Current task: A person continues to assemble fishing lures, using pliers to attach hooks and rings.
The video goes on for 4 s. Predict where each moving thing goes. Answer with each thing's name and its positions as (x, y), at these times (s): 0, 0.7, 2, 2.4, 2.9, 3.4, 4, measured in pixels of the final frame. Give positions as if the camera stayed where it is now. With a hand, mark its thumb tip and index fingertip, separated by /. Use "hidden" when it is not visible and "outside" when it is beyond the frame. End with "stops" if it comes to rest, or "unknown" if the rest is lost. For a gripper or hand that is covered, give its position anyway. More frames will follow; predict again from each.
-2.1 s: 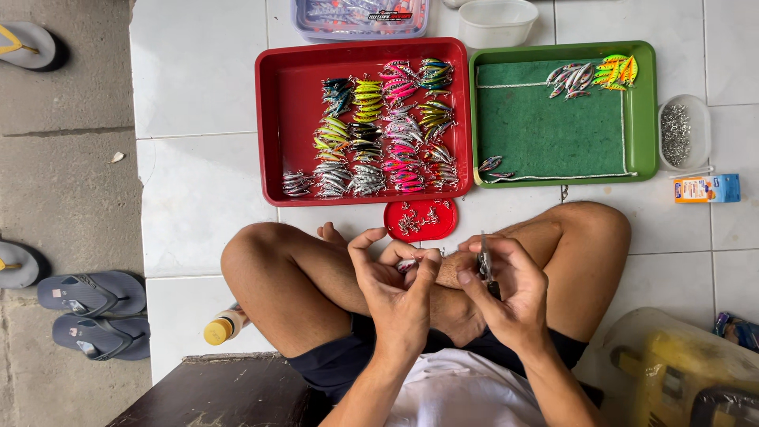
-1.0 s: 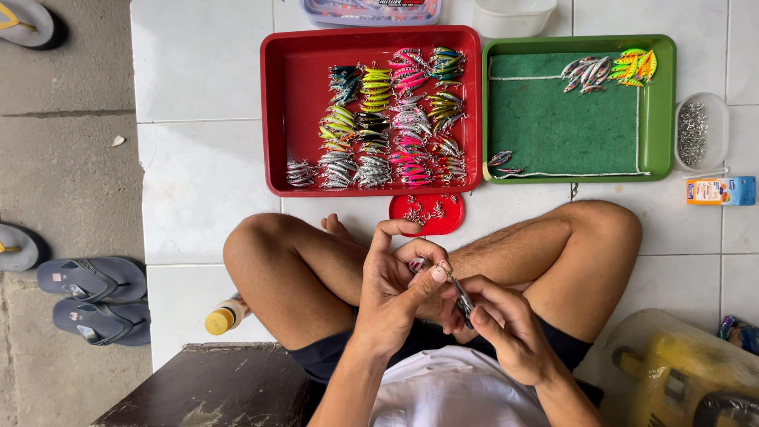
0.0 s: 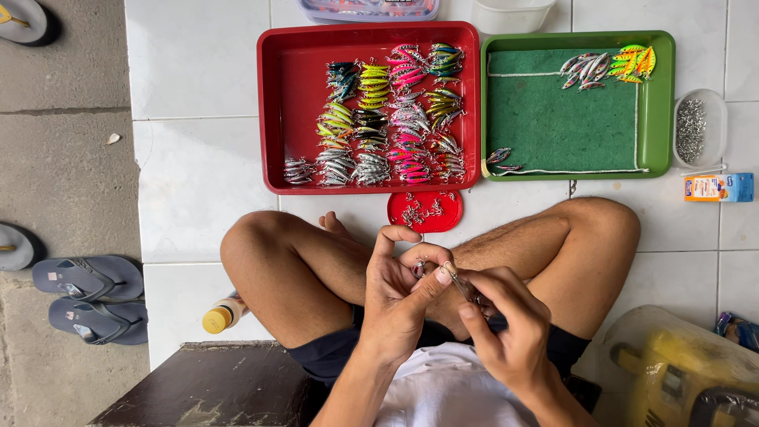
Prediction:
metal pliers with black handles: (470, 295) (469, 297) (473, 304) (473, 303) (473, 303) (475, 309) (480, 282)
small metal hook with ring: (449, 269) (450, 267) (458, 265) (456, 263) (458, 262) (461, 265) (465, 236)
left hand: (450, 271)/(417, 245) (448, 271)/(418, 245) (457, 269)/(422, 250) (456, 268)/(414, 249) (455, 266)/(415, 248) (459, 270)/(418, 251) (417, 264)/(431, 253)
right hand: (467, 304)/(461, 273) (469, 303)/(456, 293) (483, 299)/(456, 311) (482, 298)/(453, 308) (483, 295)/(454, 308) (487, 297)/(458, 318) (487, 266)/(466, 283)

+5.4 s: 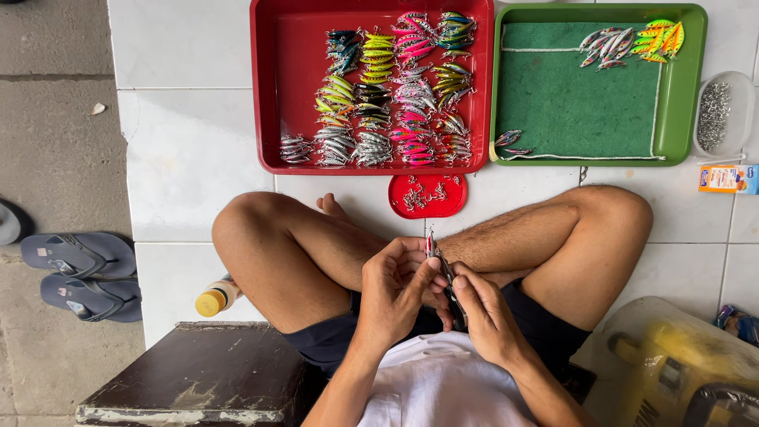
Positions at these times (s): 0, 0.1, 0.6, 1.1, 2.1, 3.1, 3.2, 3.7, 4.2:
metal pliers with black handles: (449, 278) (450, 278) (457, 293) (470, 300) (482, 307) (483, 315) (477, 297) (467, 292) (467, 290)
pink and silver fishing lure: (431, 247) (431, 247) (432, 248) (441, 255) (448, 272) (453, 270) (454, 270) (445, 268) (445, 261)
left hand: (438, 258)/(437, 250) (439, 259)/(437, 249) (442, 260)/(439, 250) (449, 270)/(446, 258) (455, 282)/(455, 280) (458, 283)/(457, 274) (458, 285)/(457, 273) (449, 281)/(449, 276) (448, 274)/(450, 267)
right hand: (458, 278)/(442, 293) (459, 277)/(445, 295) (459, 278)/(442, 296) (475, 282)/(452, 305) (488, 300)/(481, 326) (494, 302)/(468, 332) (485, 307)/(476, 305) (474, 301)/(460, 291) (473, 294)/(445, 278)

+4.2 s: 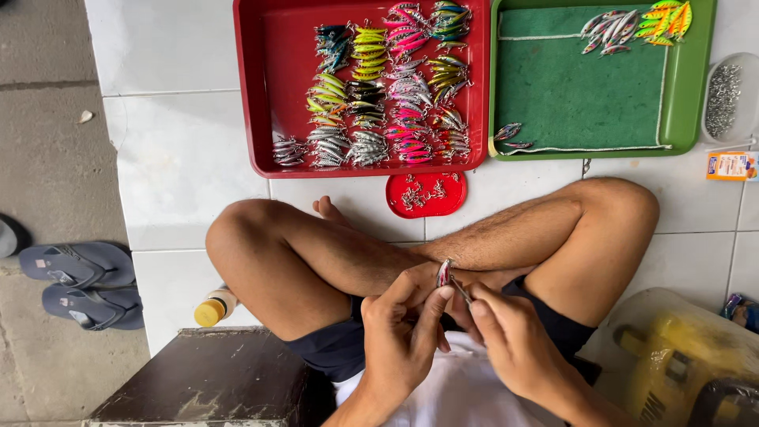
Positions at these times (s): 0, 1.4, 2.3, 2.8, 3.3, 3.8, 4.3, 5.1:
metal pliers with black handles: (467, 298) (472, 231) (528, 119) (519, 118) (468, 239) (448, 213) (457, 205) (467, 203)
pink and silver fishing lure: hidden hidden hidden hidden (436, 230) (386, 243) stops
left hand: (446, 288)/(449, 279) (251, 145)/(265, 148) (368, 178)/(366, 169) (406, 225)/(404, 219) (450, 233)/(455, 227) (388, 242)/(402, 234) (382, 249)/(398, 243) (392, 251)/(402, 244)
right hand: (474, 303)/(445, 285) (475, 223)/(455, 233) (522, 132)/(521, 117) (508, 135)/(512, 122) (445, 249)/(454, 241) (438, 228)/(444, 202) (445, 217)/(458, 193) (456, 215)/(463, 188)

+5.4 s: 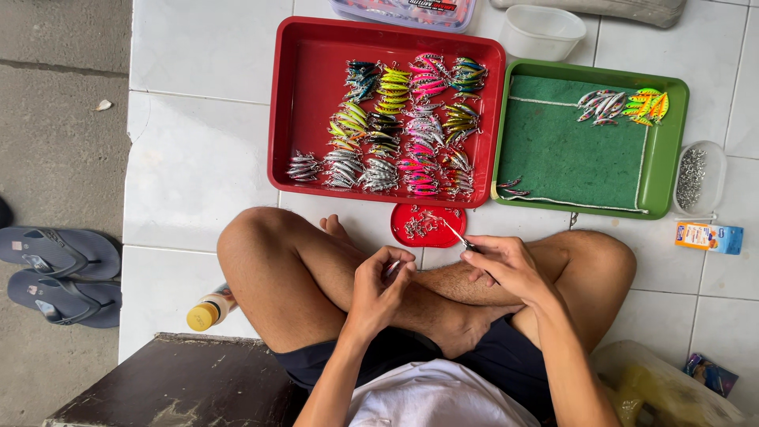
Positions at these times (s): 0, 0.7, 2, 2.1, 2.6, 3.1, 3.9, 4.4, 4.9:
metal pliers with black handles: (470, 246) (485, 313) (481, 322) (479, 327) (468, 358) (474, 355) (508, 346) (528, 350) (535, 366)
pink and silver fishing lure: (391, 269) (415, 272) (395, 290) (398, 298) (405, 314) (408, 315) (413, 341) (416, 323) (420, 306)
small metal hook with ring: (441, 219) (439, 270) (432, 286) (435, 298) (448, 318) (454, 317) (457, 330) (467, 331) (483, 353)
left hand: (411, 267)/(414, 262) (431, 270)/(439, 267) (431, 291)/(424, 293) (435, 303)/(423, 305) (447, 322)/(432, 289) (452, 321)/(435, 293) (454, 330)/(454, 313) (447, 307)/(444, 287) (474, 316)/(484, 303)
right hand: (466, 257)/(466, 241) (499, 315)/(464, 303) (498, 335)/(458, 315) (490, 342)/(456, 329) (485, 371)/(446, 359) (491, 367)/(448, 336) (505, 361)/(495, 326) (524, 354)/(518, 327) (543, 377)/(541, 340)

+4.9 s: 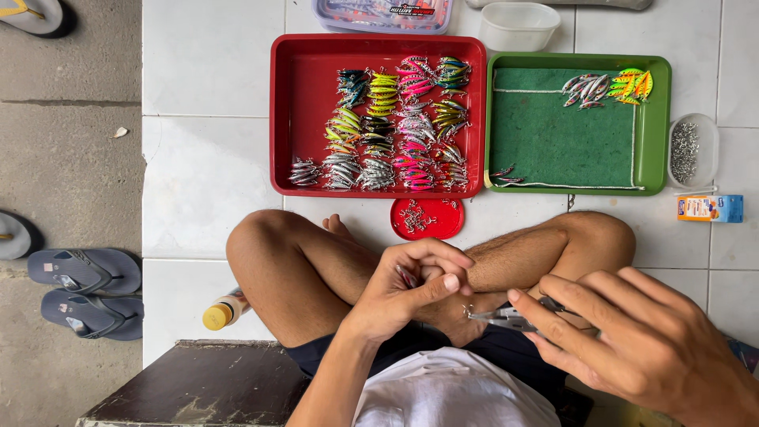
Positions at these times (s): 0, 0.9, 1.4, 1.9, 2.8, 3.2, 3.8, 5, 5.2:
metal pliers with black handles: (517, 319) (540, 344) (542, 329) (490, 318) (485, 314) (485, 316) (483, 318) (485, 320) (484, 297)
pink and silver fishing lure: (409, 276) (429, 293) (433, 289) (417, 279) (422, 277) (424, 279) (423, 278) (424, 279) (410, 248)
small metal hook with ring: (468, 312) (484, 333) (485, 324) (467, 282) (473, 278) (475, 282) (475, 282) (477, 282) (476, 255)
left hand: (460, 281)/(468, 268) (488, 331)/(497, 324) (486, 319)/(489, 321) (465, 277)/(470, 279) (469, 277)/(472, 280) (471, 276)/(475, 280) (468, 275)/(475, 281) (471, 276)/(477, 281) (436, 253)/(441, 214)
right hand: (527, 330)/(520, 293) (569, 360)/(535, 312) (573, 345)/(537, 299) (505, 328)/(466, 309) (507, 318)/(458, 313) (505, 320)/(459, 316) (505, 321)/(459, 320) (504, 320)/(460, 326) (499, 298)/(463, 300)

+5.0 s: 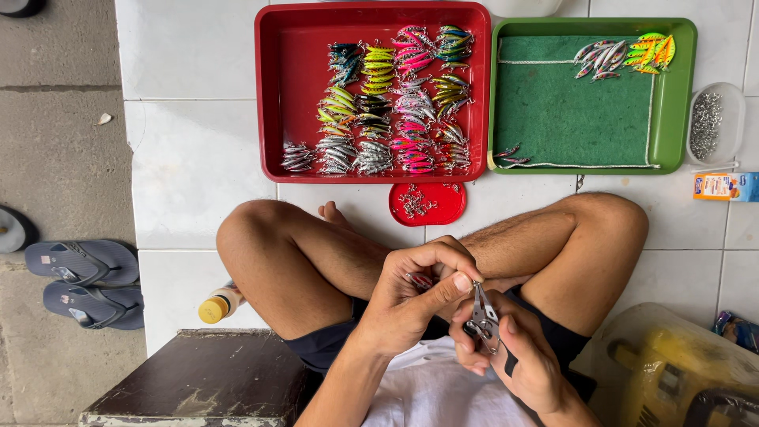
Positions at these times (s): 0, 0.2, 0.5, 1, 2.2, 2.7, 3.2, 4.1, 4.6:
metal pliers with black handles: (485, 319) (485, 293) (472, 278) (471, 296) (466, 302) (473, 305) (452, 292) (454, 220) (448, 205)
pink and silver fishing lure: (419, 280) (404, 245) (420, 242) (434, 273) hidden hidden hidden (380, 224) (382, 231)
small metal hook with ring: (477, 281) (477, 248) (458, 238) (455, 262) (441, 265) (449, 262) (432, 263) hidden hidden
left hand: (470, 278)/(477, 282) (432, 251)/(438, 207) (416, 248)/(424, 244) (445, 271)/(445, 280) (438, 274)/(436, 287) (438, 273)/(438, 287) (423, 287)/(426, 280) (381, 229)/(384, 218) (392, 236)/(384, 213)
right hand: (505, 320)/(459, 324) (501, 294)/(462, 295) (481, 279)/(452, 281) (484, 302)/(447, 302) (477, 298)/(460, 292) (479, 296)/(459, 310) (457, 299)/(443, 297) (446, 225)/(454, 214) (439, 207)/(444, 201)

